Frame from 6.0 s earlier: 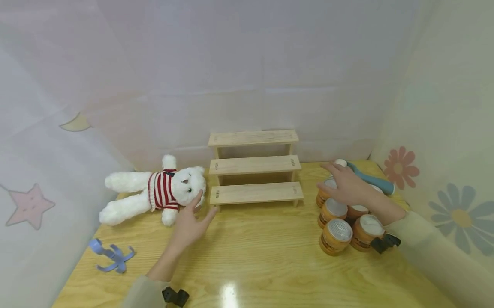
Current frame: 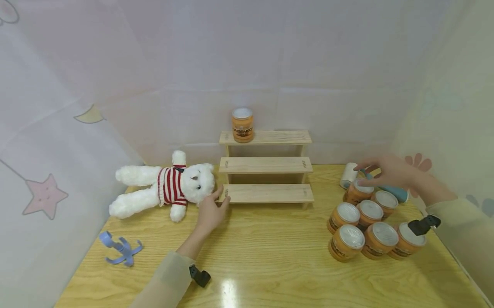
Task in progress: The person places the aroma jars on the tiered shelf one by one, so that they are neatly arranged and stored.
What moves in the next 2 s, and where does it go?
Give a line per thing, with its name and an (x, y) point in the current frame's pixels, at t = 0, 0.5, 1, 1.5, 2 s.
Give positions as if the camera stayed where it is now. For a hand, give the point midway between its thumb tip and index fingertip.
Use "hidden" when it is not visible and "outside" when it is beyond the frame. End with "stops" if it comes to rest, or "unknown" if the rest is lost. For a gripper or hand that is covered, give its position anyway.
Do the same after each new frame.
orange aroma jar: (358, 192) (358, 192) (358, 191) (353, 175) (332, 149)
right hand: (349, 178) (348, 187) (348, 186) (344, 168) (325, 140)

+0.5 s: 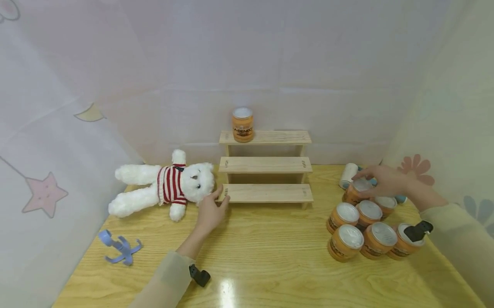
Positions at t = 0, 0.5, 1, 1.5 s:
orange aroma jar: (357, 192) (357, 191) (352, 175) (332, 149)
right hand: (348, 187) (347, 186) (343, 168) (325, 140)

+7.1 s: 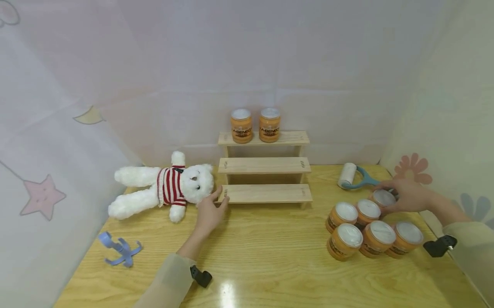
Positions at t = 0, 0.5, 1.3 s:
orange aroma jar: (382, 203) (381, 184) (348, 145)
right hand: (369, 203) (375, 180) (343, 135)

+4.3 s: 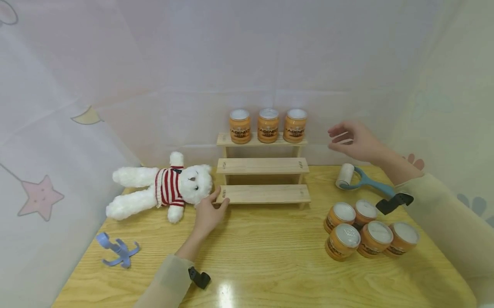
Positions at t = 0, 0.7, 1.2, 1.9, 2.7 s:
orange aroma jar: (340, 217) (340, 217) (338, 217) (334, 209) (294, 164)
right hand: (322, 139) (327, 195) (326, 212) (325, 202) (286, 157)

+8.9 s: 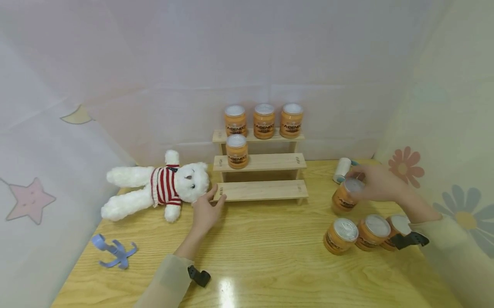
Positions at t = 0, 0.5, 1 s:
orange aroma jar: (348, 196) (327, 170) (301, 155)
right hand: (341, 186) (320, 161) (294, 146)

